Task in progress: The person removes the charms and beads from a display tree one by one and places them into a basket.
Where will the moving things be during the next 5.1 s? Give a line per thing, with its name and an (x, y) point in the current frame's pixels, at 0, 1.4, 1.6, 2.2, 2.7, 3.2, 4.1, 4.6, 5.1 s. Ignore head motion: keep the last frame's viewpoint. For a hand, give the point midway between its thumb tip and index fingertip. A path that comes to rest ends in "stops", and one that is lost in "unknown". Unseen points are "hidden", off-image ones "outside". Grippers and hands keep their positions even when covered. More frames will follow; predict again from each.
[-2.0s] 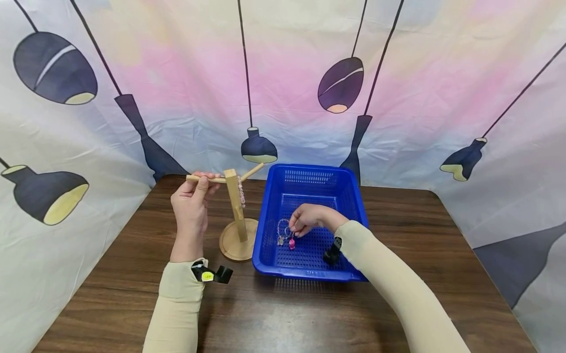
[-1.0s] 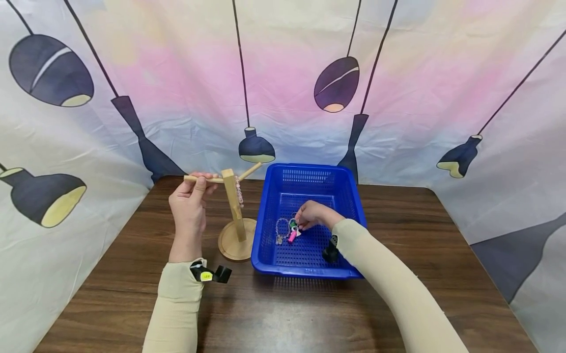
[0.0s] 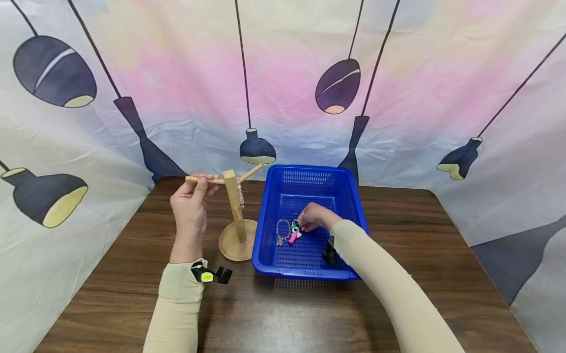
right hand: (292, 225) (290, 225) (291, 225) (293, 222) (293, 210) (289, 191) (260, 169) (253, 164) (250, 166)

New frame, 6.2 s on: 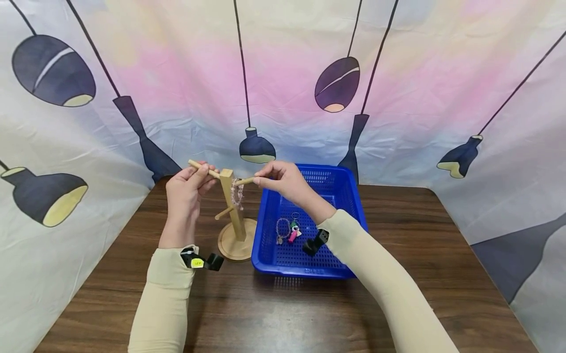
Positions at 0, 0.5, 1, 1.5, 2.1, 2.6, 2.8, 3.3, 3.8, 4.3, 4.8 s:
left hand: (199, 163) (203, 159) (211, 158) (215, 158) (206, 158) (195, 175) (196, 180) (199, 193) (205, 198) stops
right hand: (248, 180) (238, 189) (225, 197) (215, 201) (215, 201) (215, 201) (215, 201) (216, 201) (216, 200) (218, 200) (223, 188)

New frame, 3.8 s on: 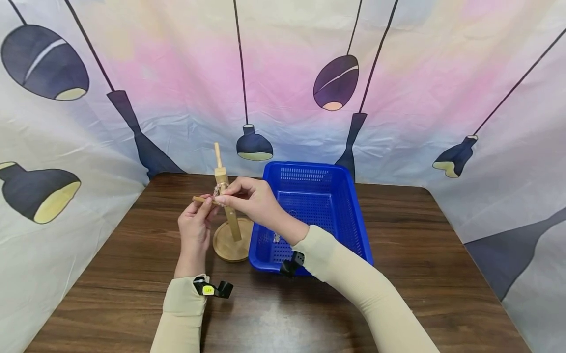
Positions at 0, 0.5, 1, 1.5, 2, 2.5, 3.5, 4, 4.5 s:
right hand: (214, 198) (216, 198) (221, 186) (225, 182) (221, 186) (220, 186) (219, 188) stops

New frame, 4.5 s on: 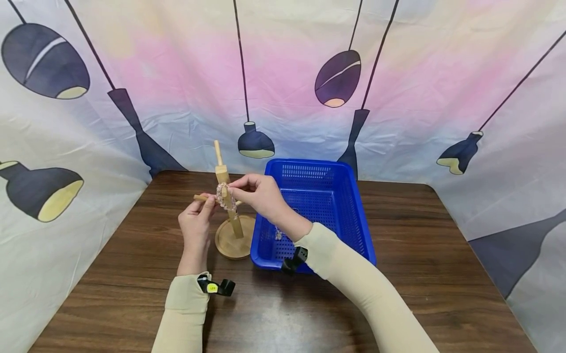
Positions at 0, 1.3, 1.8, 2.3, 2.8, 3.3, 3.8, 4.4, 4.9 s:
pale pink bead bracelet: (225, 196) (225, 201) (225, 204) (238, 208) (255, 211) (271, 220) (281, 226) (288, 229) (291, 232)
right hand: (220, 190) (220, 195) (219, 196) (231, 197) (248, 202) (264, 212) (275, 217) (280, 222) (284, 222)

